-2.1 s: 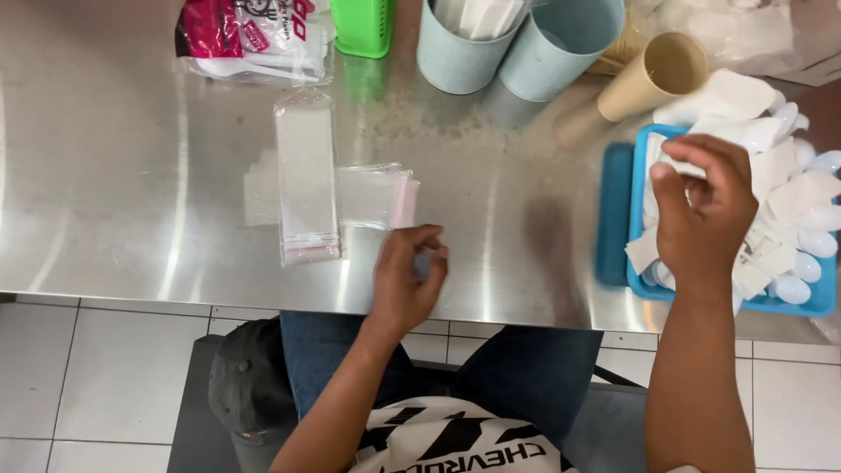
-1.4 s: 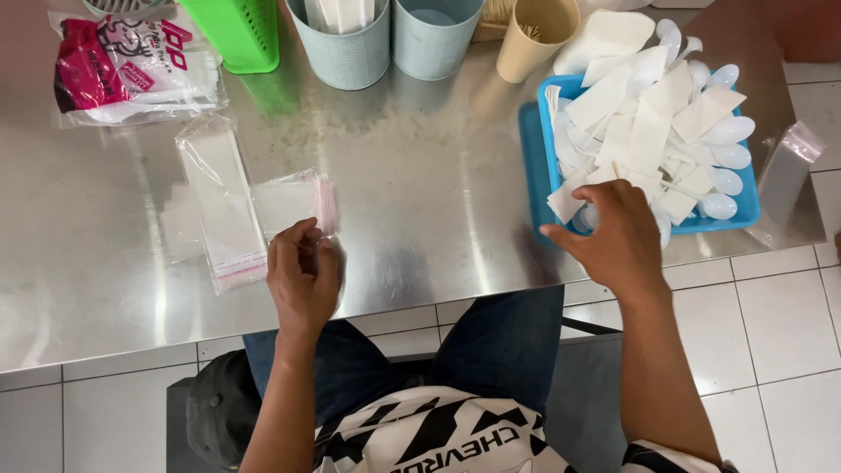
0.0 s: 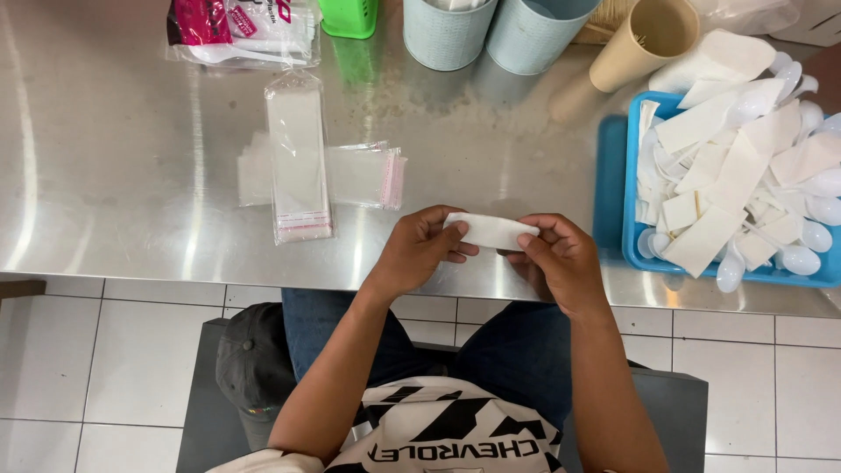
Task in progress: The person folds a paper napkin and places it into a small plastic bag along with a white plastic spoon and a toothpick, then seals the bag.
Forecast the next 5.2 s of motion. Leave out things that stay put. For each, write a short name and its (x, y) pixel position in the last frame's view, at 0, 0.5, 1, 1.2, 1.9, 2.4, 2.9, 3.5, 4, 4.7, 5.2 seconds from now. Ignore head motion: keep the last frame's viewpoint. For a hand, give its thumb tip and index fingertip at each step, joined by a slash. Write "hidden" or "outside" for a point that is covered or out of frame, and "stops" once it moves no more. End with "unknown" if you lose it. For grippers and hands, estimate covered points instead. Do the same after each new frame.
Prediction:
white paper napkin: (491, 231) (492, 234) (496, 236) (494, 238) (513, 218) (506, 236) (501, 240) (500, 242) (495, 242) (500, 262) (489, 249)
left hand: (467, 225)/(476, 218) (488, 217)/(492, 205) (495, 216)/(469, 195) (500, 210)/(487, 218) (507, 221)/(505, 222) (514, 222)/(510, 223) (473, 201)/(477, 212) (494, 231)/(489, 230) (504, 231)/(487, 224) (510, 249)/(500, 237) (494, 228)/(483, 224)
right hand: (523, 237)/(522, 223) (524, 227)/(514, 215) (510, 222)/(509, 221) (505, 221)/(505, 219) (516, 223)/(514, 226) (513, 227)/(507, 235) (542, 211)/(534, 195) (503, 229)/(502, 224) (518, 238)/(495, 244) (506, 248)/(498, 258) (527, 256)/(513, 261)

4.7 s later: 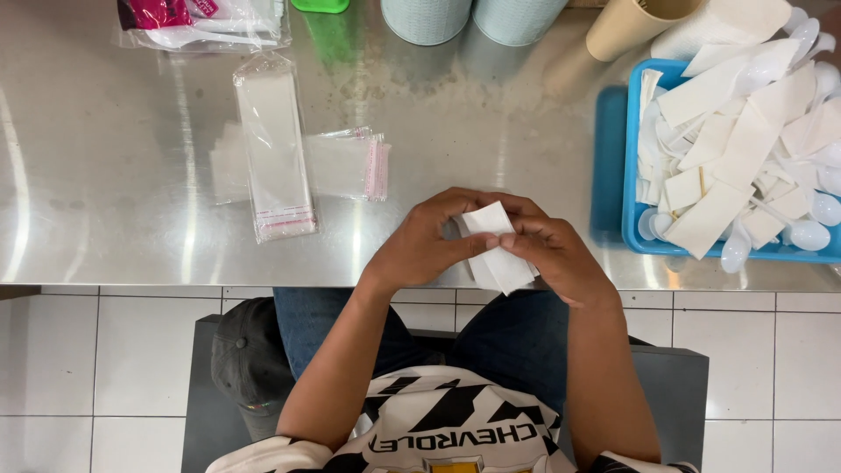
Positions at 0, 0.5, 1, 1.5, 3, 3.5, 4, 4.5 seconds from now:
white paper napkin: (495, 250) (484, 235) (507, 230) (499, 231) (489, 209) (465, 205) (435, 203) (459, 200)
left hand: (503, 241)/(493, 228) (486, 219)/(475, 213) (527, 273)/(505, 219) (447, 210)/(464, 212) (408, 203)/(424, 179) (407, 198)/(425, 181) (408, 188)/(427, 182) (426, 194)/(442, 179)
right hand: (500, 239)/(492, 249) (523, 244)/(508, 250) (531, 230)/(518, 231) (550, 219)/(543, 230) (559, 213)/(585, 182) (496, 204)/(526, 163) (457, 222)/(471, 179) (524, 220)/(524, 193)

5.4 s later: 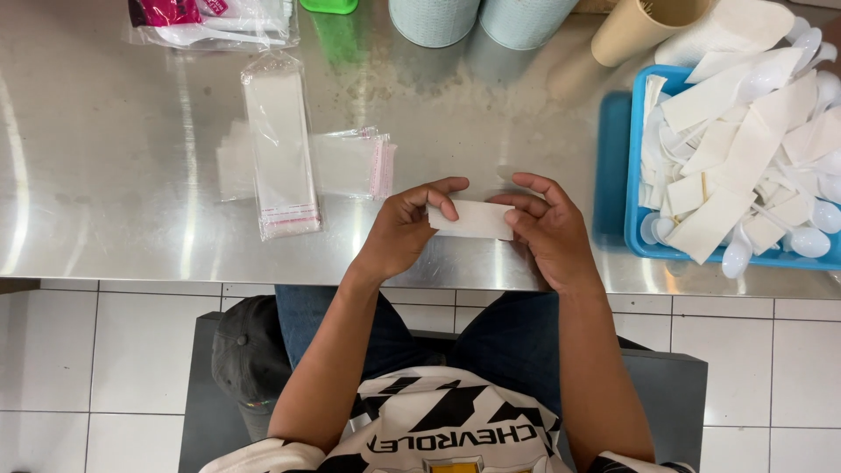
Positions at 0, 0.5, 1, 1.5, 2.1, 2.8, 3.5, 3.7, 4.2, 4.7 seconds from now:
white paper napkin: (472, 219) (479, 224) (491, 228) (491, 228) (499, 226) (473, 223) (476, 226) (481, 232) stops
small clear plastic bag: hidden hidden hidden (346, 160) (332, 163) (373, 177) (439, 176) (409, 182) (440, 194) (446, 194)
long pack of clear plastic bags: (280, 147) (280, 147) (280, 147) (280, 137) (280, 131) (301, 158) stops
left hand: (456, 216)/(455, 217) (456, 217)/(463, 198) (392, 207)/(380, 172) (345, 184)/(350, 182) (316, 155)/(313, 155) (397, 183)/(397, 179) (419, 215)/(402, 199) (457, 220)/(454, 198) (448, 203)/(448, 206) (464, 204)/(460, 201)
right hand: (509, 215)/(516, 178) (517, 214)/(522, 183) (512, 225)/(512, 214) (513, 225)/(514, 214) (523, 219)/(525, 192) (509, 213)/(487, 212) (503, 212)/(494, 211) (496, 218)/(488, 216) (499, 219)/(497, 216) (498, 220)/(499, 216)

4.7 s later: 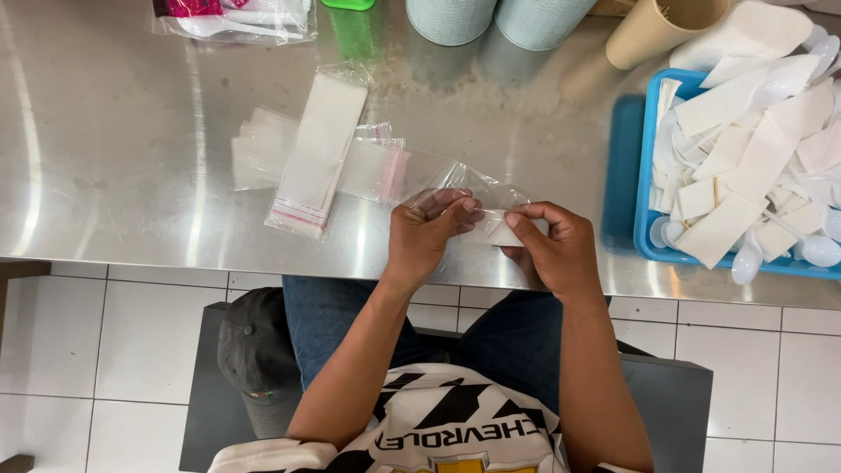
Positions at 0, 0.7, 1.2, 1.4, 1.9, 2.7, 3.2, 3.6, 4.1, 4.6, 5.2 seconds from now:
white paper napkin: (497, 229) (535, 229) (535, 210) (532, 213) (528, 206) (514, 210) (511, 224) (502, 213) (494, 206) (486, 202) (481, 193)
small clear plastic bag: (457, 191) (446, 183) (446, 181) (445, 181) (445, 181) (454, 183) (446, 155) (438, 154) (443, 158) (445, 161) (448, 166)
left hand: (475, 201)/(470, 198) (469, 187)/(468, 192) (467, 187)/(465, 191) (468, 187)/(467, 190) (465, 186)/(464, 191) (470, 193)/(464, 189) (455, 154)/(474, 139) (444, 145)/(462, 126) (440, 144)/(460, 129) (435, 140)/(461, 126) (431, 139)/(460, 128)
right hand: (508, 217)/(509, 213) (555, 225)/(566, 221) (547, 205)/(561, 207) (548, 208)/(556, 211) (546, 205)/(547, 207) (525, 221)/(551, 195) (506, 219)/(509, 210) (501, 208)/(515, 210) (505, 215)/(514, 214) (505, 214)/(512, 207) (505, 222)/(511, 210)

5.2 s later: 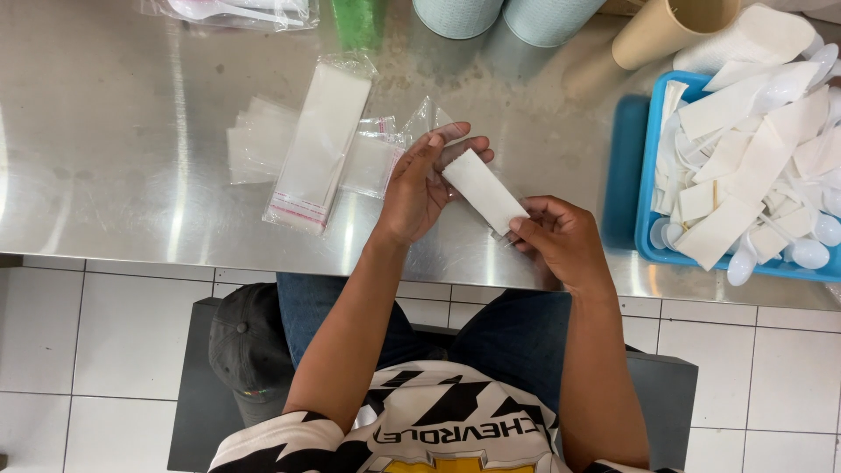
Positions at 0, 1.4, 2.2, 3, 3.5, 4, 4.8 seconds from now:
white paper napkin: (485, 192) (480, 152) (459, 150) (456, 146) (451, 143) (439, 139) (440, 139)
small clear plastic bag: (453, 164) (469, 138) (462, 154) (465, 157) (465, 155) (452, 147) (452, 147)
white plastic spoon: hidden hidden hidden hidden hidden (599, 221) (535, 208)
left hand: (437, 136)/(466, 126) (490, 191)/(483, 151) (479, 157)/(484, 147) (467, 160)/(472, 129) (465, 157)/(473, 139) (452, 149)/(462, 136) (458, 135)/(463, 134)
right hand: (510, 222)/(515, 210) (503, 189)/(511, 190) (489, 186)/(506, 206) (720, 153)/(699, 141) (735, 139)/(733, 129) (663, 244)/(666, 244) (602, 231)/(590, 226)

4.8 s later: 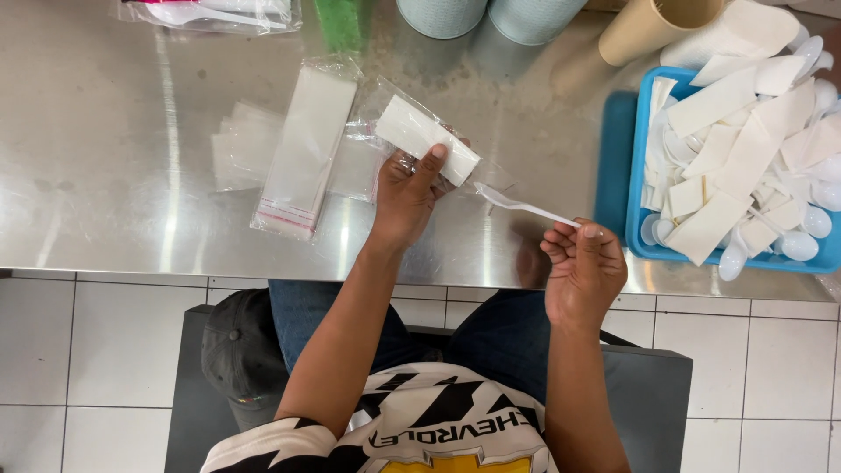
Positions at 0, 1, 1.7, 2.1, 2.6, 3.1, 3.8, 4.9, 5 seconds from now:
white paper napkin: (427, 141) (414, 137) (405, 138) (500, 180) (475, 240) (474, 230) (479, 223) stops
small clear plastic bag: (439, 148) (434, 147) (430, 150) (531, 171) (486, 215) (482, 206) (494, 193) stops
white plastic spoon: (526, 208) (470, 169) (450, 154) (549, 160) (493, 196) stops
wooden toothpick: hidden hidden hidden hidden hidden hidden hidden (723, 155) (656, 152)
left hand: (444, 137)/(450, 135) (447, 148)/(455, 132) (442, 149)/(452, 130) (369, 143)/(454, 131) (500, 221)/(506, 211) (497, 205)/(505, 189) (502, 216)/(510, 202) (496, 215)/(497, 216) (495, 214)/(498, 215)
right hand: (593, 229)/(581, 224) (522, 193)/(519, 183) (500, 181)/(533, 165) (605, 140)/(633, 120) (512, 161)/(509, 124) (495, 169)/(505, 140) (514, 162)/(519, 144) (728, 150)/(749, 151) (669, 142)/(718, 110)

